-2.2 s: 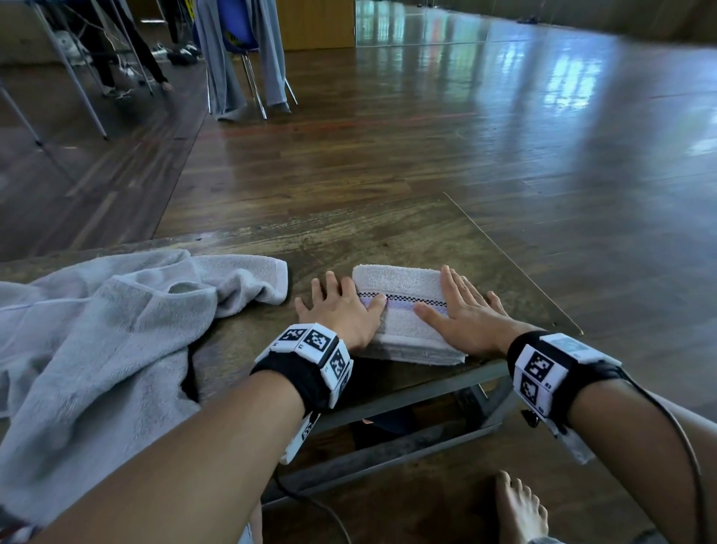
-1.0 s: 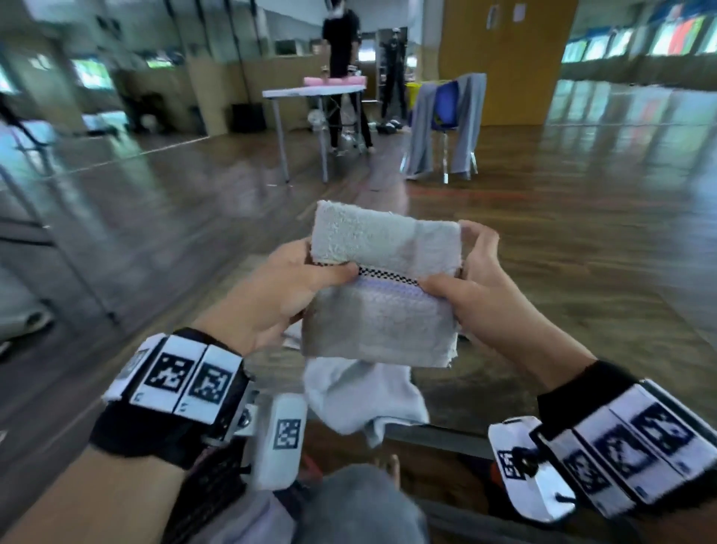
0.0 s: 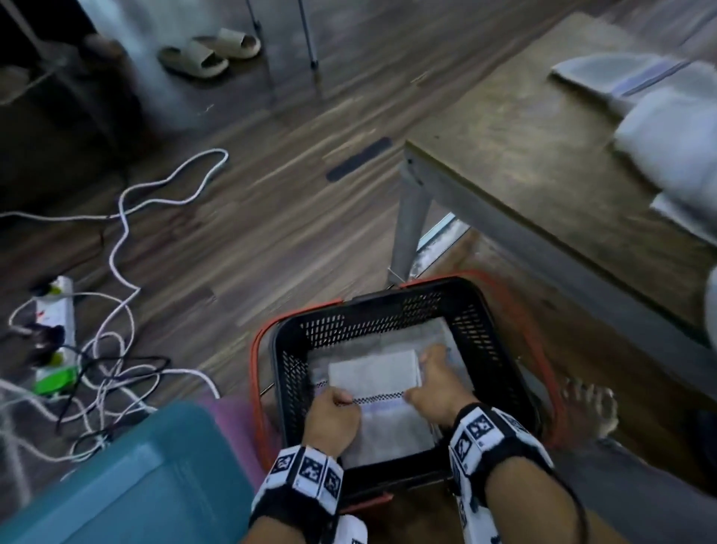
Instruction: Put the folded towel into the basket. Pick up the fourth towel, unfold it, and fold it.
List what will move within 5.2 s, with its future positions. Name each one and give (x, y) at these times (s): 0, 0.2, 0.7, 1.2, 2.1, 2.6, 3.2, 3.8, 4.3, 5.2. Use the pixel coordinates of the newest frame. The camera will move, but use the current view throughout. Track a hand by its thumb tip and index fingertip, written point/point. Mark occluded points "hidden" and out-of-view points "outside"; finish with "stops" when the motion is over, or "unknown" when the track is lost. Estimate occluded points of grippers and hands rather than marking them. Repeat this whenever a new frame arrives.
white towel with checkered stripe: (379, 402) (358, 380) (351, 377) (359, 377) hidden hidden hidden hidden hidden hidden
white towel with checkered stripe: (678, 146) (678, 146) (678, 146) (678, 146) (678, 146) outside hidden hidden outside hidden
left hand: (352, 413)/(354, 406) (333, 394)/(337, 385) (332, 389)/(321, 382) (343, 366)/(332, 349) outside outside unknown
right hand: (408, 389)/(425, 355) (389, 381)/(392, 342) (380, 409)/(383, 385) (383, 402)/(386, 392) unknown

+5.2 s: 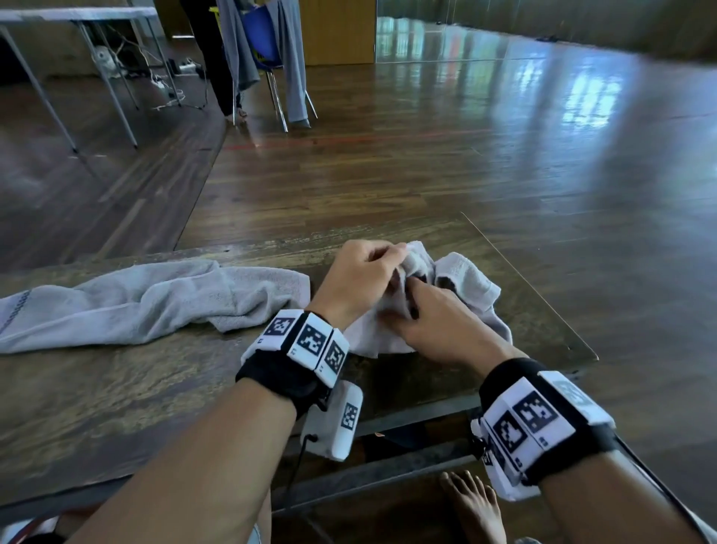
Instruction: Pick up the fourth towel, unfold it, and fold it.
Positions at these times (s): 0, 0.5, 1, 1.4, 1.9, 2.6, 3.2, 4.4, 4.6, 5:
white towel with checkered stripe: (431, 283) (403, 275) (389, 276) (390, 301) (428, 275) (420, 300) (398, 330) (350, 203) (348, 197) (353, 191)
left hand: (401, 249)/(405, 273) (394, 314)/(386, 300) (361, 238)/(366, 264) (381, 279)/(383, 288) (306, 223)/(308, 244) (343, 280)/(335, 294) (361, 303)/(356, 309) (280, 197)/(260, 199) (270, 182)/(256, 188) (295, 139)/(283, 140)
right hand: (386, 315)/(400, 314) (423, 251)/(415, 258) (396, 270)/(408, 258) (414, 276)/(411, 278) (511, 243)/(495, 246) (490, 269)/(491, 284) (437, 300)/(434, 306) (431, 177)/(422, 175) (435, 168)/(428, 165) (445, 167)/(441, 163)

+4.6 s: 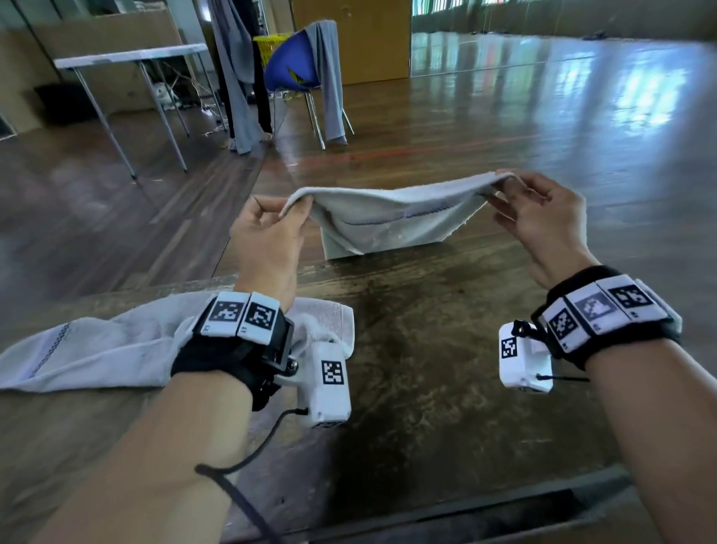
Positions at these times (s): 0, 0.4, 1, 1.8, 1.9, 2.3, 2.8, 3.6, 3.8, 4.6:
white towel with checkered stripe: (394, 216) (401, 210) (408, 222) (439, 215) (438, 206) (439, 253) (467, 289) (507, 417) (482, 399) (477, 394)
left hand: (309, 206)/(294, 213) (338, 155)/(325, 156) (329, 191)/(315, 194) (352, 185)/(343, 190) (353, 157)/(344, 164) (357, 238)/(343, 241) (359, 316)/(338, 316) (360, 375)/(340, 375) (361, 336)/(343, 341) (354, 302)/(343, 313)
right hand: (504, 181)/(496, 177) (516, 179)/(512, 174) (511, 201)/(511, 194) (554, 196)/(555, 192) (563, 188)/(562, 184) (527, 240)/(527, 242) (614, 270)/(611, 278) (645, 348)/(647, 370) (588, 312)/(592, 329) (579, 294)/(586, 313)

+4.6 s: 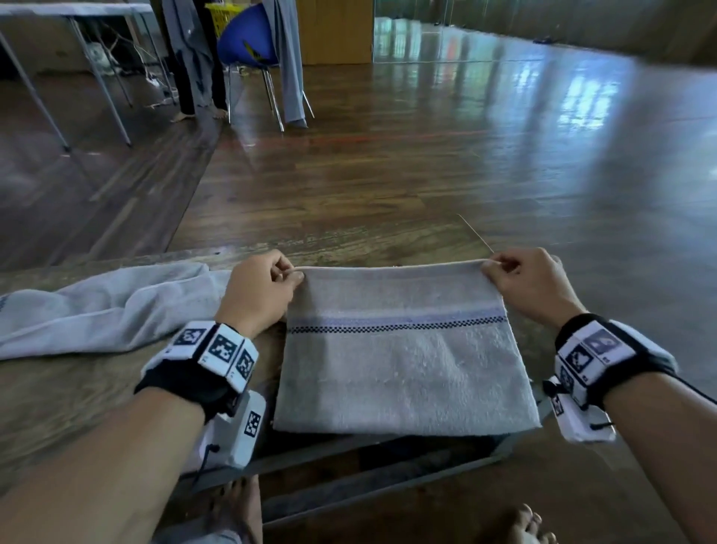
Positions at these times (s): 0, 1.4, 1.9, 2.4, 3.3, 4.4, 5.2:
white towel with checkered stripe: (403, 348) (416, 361) (425, 362) (419, 362) (426, 354) (413, 355) (413, 368)
left hand: (300, 272)/(290, 281) (432, 286)/(419, 289) (438, 276)/(431, 276) (433, 276)/(423, 278) (398, 297)/(387, 298) (330, 286)/(321, 282) (312, 314)/(320, 313)
right hand: (487, 265)/(492, 281) (463, 278)/(459, 262) (454, 283)/(449, 279) (437, 278)/(438, 281) (484, 251)/(486, 247) (524, 273)/(524, 283) (516, 295)/(521, 308)

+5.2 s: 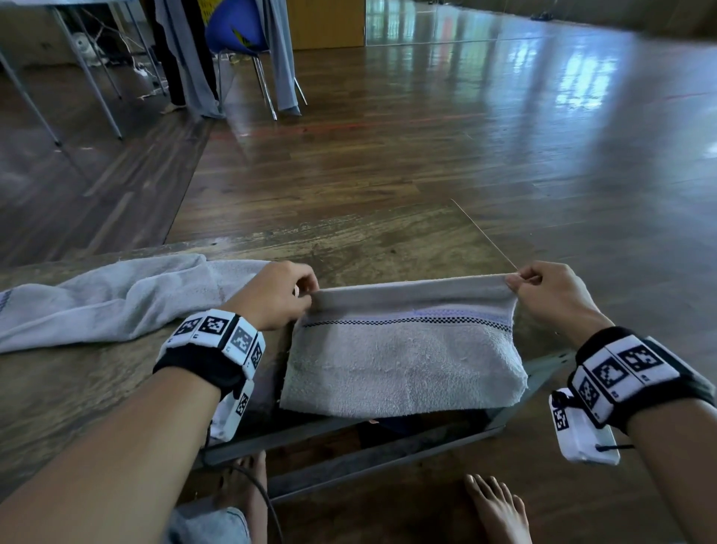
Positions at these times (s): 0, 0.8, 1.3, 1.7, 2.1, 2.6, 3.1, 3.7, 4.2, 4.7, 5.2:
white towel with checkered stripe: (406, 348) (396, 206) (397, 264) (405, 302) (410, 314) (407, 311) (409, 301) (404, 276) (404, 278) (401, 283) (399, 330)
left hand: (308, 299)/(315, 298) (292, 222)/(298, 215) (305, 301)/(305, 296) (311, 295)/(303, 301) (313, 281)/(305, 287) (322, 278)/(319, 282) (323, 262)/(320, 260) (320, 294)/(302, 303) (309, 288)/(294, 296) (363, 314)/(361, 301) (392, 338)/(383, 294)
right hand: (505, 275)/(509, 288) (523, 218)/(519, 219) (512, 275)/(511, 282) (510, 291)/(510, 305) (495, 267)/(500, 281) (479, 271)/(483, 274) (489, 254)/(495, 254) (514, 296)/(509, 300) (502, 286)/(512, 304) (443, 305)/(440, 303) (393, 339)/(387, 294)

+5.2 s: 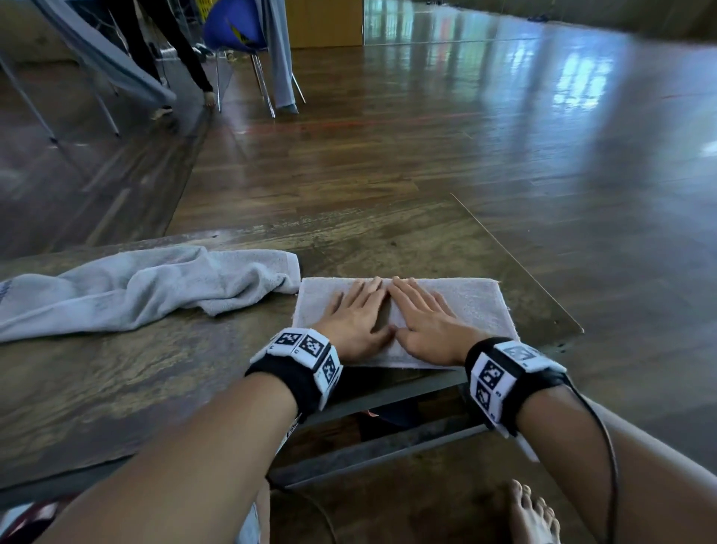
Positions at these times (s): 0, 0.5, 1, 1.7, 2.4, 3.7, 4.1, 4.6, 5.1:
white towel with checkered stripe: (401, 320) (398, 321) (398, 321) (389, 293) (396, 282) (392, 300) (396, 297) (396, 298) (403, 321)
left hand: (394, 327)/(385, 285) (385, 347)/(369, 287) (365, 342)/(329, 286) (348, 312)/(320, 294) (370, 312)/(373, 306) (359, 272)/(350, 284) (358, 259)/(349, 271) (359, 267)/(342, 276) (383, 305)/(377, 283)
right hand: (395, 328)/(389, 285) (398, 353)/(409, 287) (424, 331)/(452, 286) (425, 303)/(431, 264) (462, 333)/(425, 293) (422, 270)/(424, 282) (427, 254)/(433, 270) (420, 267)/(420, 245) (426, 277)/(444, 294)

